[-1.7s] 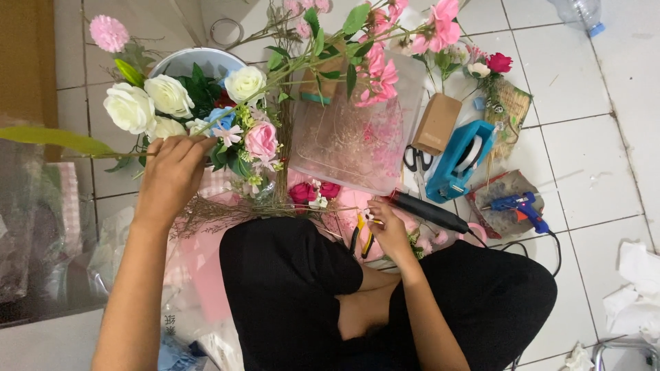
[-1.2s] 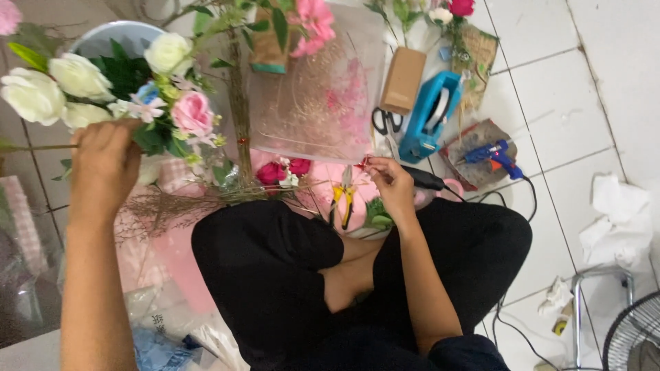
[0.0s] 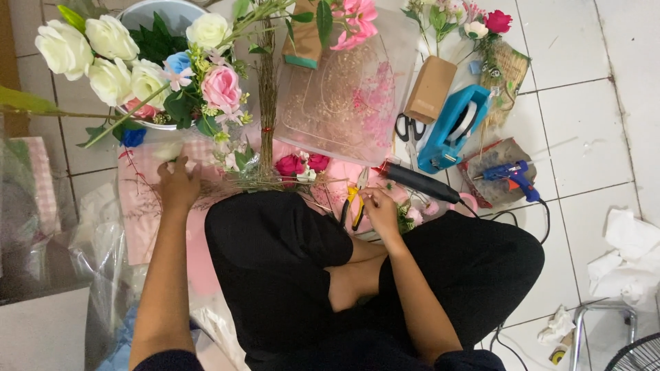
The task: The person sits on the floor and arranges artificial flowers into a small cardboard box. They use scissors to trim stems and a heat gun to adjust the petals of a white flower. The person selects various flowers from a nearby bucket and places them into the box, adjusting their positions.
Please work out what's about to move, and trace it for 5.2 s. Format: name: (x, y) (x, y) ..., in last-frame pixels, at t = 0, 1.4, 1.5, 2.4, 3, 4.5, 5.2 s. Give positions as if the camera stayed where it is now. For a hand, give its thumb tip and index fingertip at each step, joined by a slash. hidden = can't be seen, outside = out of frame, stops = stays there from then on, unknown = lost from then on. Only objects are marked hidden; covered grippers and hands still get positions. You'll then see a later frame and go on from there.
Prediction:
white rosebud stem: (165, 153) (304, 198) (308, 193) outside outside outside outside
white rose with leafy stem: (209, 32) (209, 32) (209, 32) (209, 32) (209, 32) (224, 30) (157, 15)
tall pink blossom branch: (354, 23) (354, 23) (354, 23) (354, 23) (354, 23) (383, 25) outside
left hand: (200, 167)/(186, 161) (267, 210)/(280, 202) (266, 205)/(275, 192) (243, 107)/(230, 90) (243, 121)/(230, 102) (240, 66)/(231, 30) (189, 48)/(187, 29)
right hand: (364, 196)/(358, 192) (294, 200)/(303, 170) (303, 193)/(313, 166) outside (225, 68)/(216, 32) (260, 80)/(282, 59) (247, 68)/(242, 54)

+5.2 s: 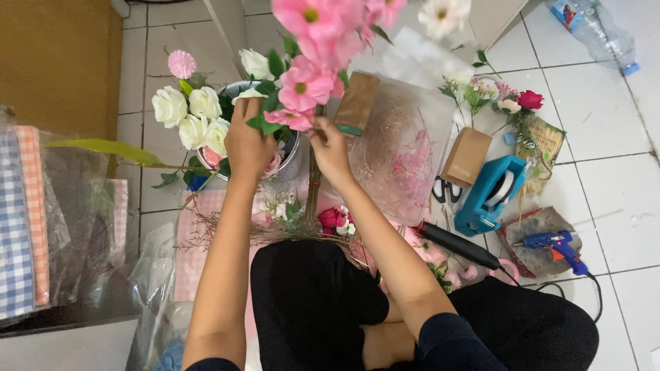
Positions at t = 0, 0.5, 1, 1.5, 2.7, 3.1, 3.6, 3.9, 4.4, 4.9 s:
white rose with leafy stem: (249, 97) hidden hidden hidden hidden (267, 128) (317, 83) (332, 81) (295, 105) (249, 130)
tall pink blossom branch: (312, 67) (269, 58) (272, 54) (159, 13) (177, 19) outside (166, 29) outside outside outside
gray patterned flower bucket: (253, 129) (253, 129) (253, 129) (253, 129) (253, 129) (253, 129) (253, 129) (253, 129) (268, 152) (247, 156)
left hand: (267, 121)/(269, 107) (256, 116)/(261, 102) (268, 106)/(268, 97) (258, 95)/(255, 92) (269, 92)/(254, 90) (258, 86)/(251, 90) (240, 102)/(234, 104) (248, 120)/(215, 99) (301, 131)/(288, 124) (255, 130)/(250, 130)
right hand: (307, 134)/(305, 124) (261, 126)/(261, 112) (285, 129)/(280, 106) (324, 101)/(325, 114) (280, 108)/(280, 107) (290, 145)/(280, 129) (327, 101)/(343, 78) (325, 102)/(326, 88) (294, 128)/(292, 112) (264, 157)/(264, 136)

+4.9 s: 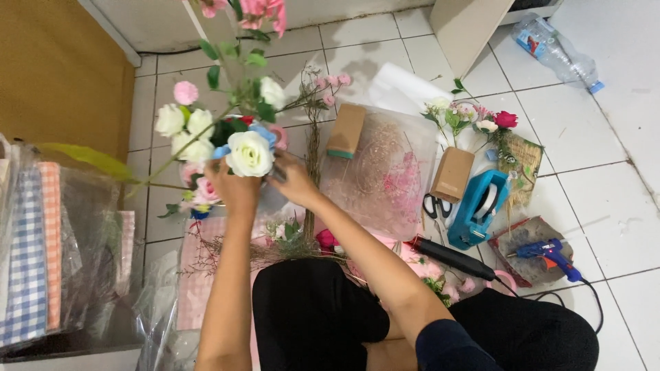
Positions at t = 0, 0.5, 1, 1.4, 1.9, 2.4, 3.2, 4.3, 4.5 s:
white rose with leafy stem: (250, 155) (268, 197) (207, 130) (286, 112) (290, 83) (208, 76) (302, 89) (55, 132) (44, 69)
gray patterned flower bucket: (247, 170) (229, 182) stops
light blue rose: (264, 133) (267, 150) (240, 138) (280, 144) (267, 115) (283, 123) (290, 123) (296, 115) (266, 142)
left hand: (255, 155)/(250, 156) (264, 172)/(256, 170) (245, 162)/(235, 154) (270, 157)/(264, 152) (269, 141)/(261, 139) (244, 135)/(240, 137) (259, 165)/(253, 159) (203, 158)/(208, 148) (180, 147)/(189, 138)
right hand: (263, 179)/(263, 160) (267, 166)/(264, 162) (255, 157)/(257, 150) (268, 172)/(277, 162) (263, 155)/(265, 146) (270, 148)/(268, 150) (276, 145)/(272, 145) (255, 142)/(253, 140) (248, 167)/(249, 168)

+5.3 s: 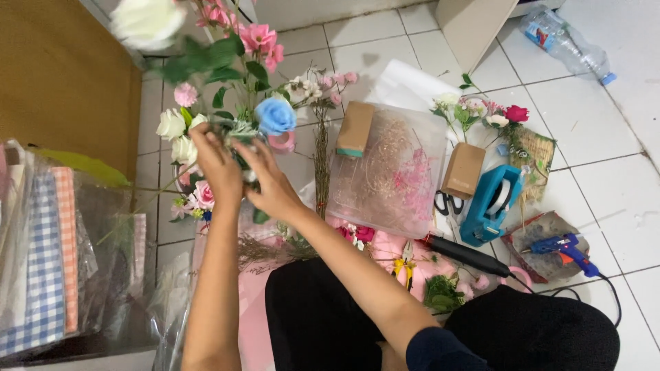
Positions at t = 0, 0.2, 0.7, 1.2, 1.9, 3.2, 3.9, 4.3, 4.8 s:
white rose with leafy stem: (147, 21) (159, 10) (276, 68) (404, 169) (432, 195) (483, 255) (467, 241) (464, 235) (440, 228)
light blue rose: (275, 115) (292, 138) stops
pale pink flower sprig with greenery: (442, 294) (442, 294) (442, 294) (442, 294) (440, 291) (424, 263) (419, 263) (412, 259) (408, 184)
left hand: (211, 132)/(217, 127) (167, 133)/(170, 117) (276, 191)/(287, 175) (392, 255)/(392, 241) (418, 271)/(424, 263) (428, 276)/(417, 271) (410, 264)/(397, 263) (410, 269)/(398, 272) (379, 263)/(367, 266)
right hand: (241, 188)/(231, 140) (260, 154)/(259, 151) (269, 201)/(267, 171) (480, 281)/(475, 272) (455, 298)/(458, 280) (438, 268)/(430, 269) (433, 275)/(434, 270) (419, 280)/(421, 282) (419, 271)/(424, 260)

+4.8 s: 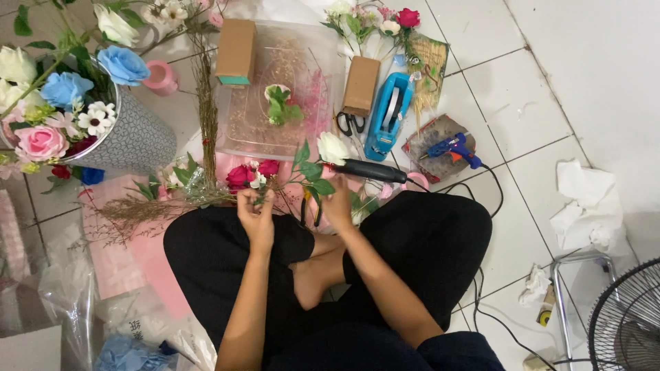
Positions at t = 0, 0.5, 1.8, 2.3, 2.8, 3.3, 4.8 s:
white rose with leafy stem: (332, 148) (340, 159) (372, 167) (368, 156) (350, 143) (350, 143) (298, 193)
yellow-handled pliers: (310, 204) (308, 207) (311, 220) (312, 212) (322, 217) stops
left hand: (269, 192)/(257, 198) (274, 192)/(263, 198) (299, 202)/(296, 198) (297, 201)/(296, 198) (219, 186)/(209, 183) (258, 186)/(238, 166) (300, 201)/(296, 189)
right hand: (319, 194)/(323, 183) (303, 203)/(315, 199) (305, 232)/(306, 220) (302, 220)/(309, 217) (319, 230)/(327, 212) (361, 172)/(340, 176) (330, 212)/(327, 191)

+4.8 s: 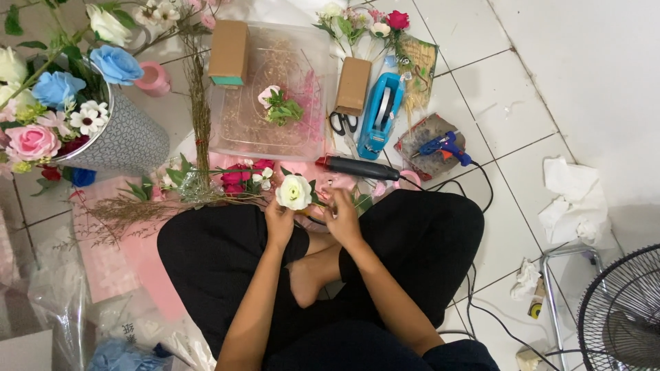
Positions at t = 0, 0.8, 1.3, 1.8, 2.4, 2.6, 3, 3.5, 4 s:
white rose with leafy stem: (294, 192) (309, 193) (298, 183) (296, 177) (301, 170) (299, 172) stops
black heat gun: (360, 168) (360, 168) (360, 166) (361, 165) (393, 178) (377, 175) stops
left hand: (296, 200)/(291, 188) (301, 202)/(304, 194) (293, 200)/(296, 193) (294, 192)/(295, 194) (307, 184)/(303, 189) stops
right hand: (326, 210)/(323, 189) (321, 195)/(333, 165) (379, 158)/(370, 169) (374, 158)/(388, 160) (422, 180)/(431, 174) (398, 175)/(411, 170) stops

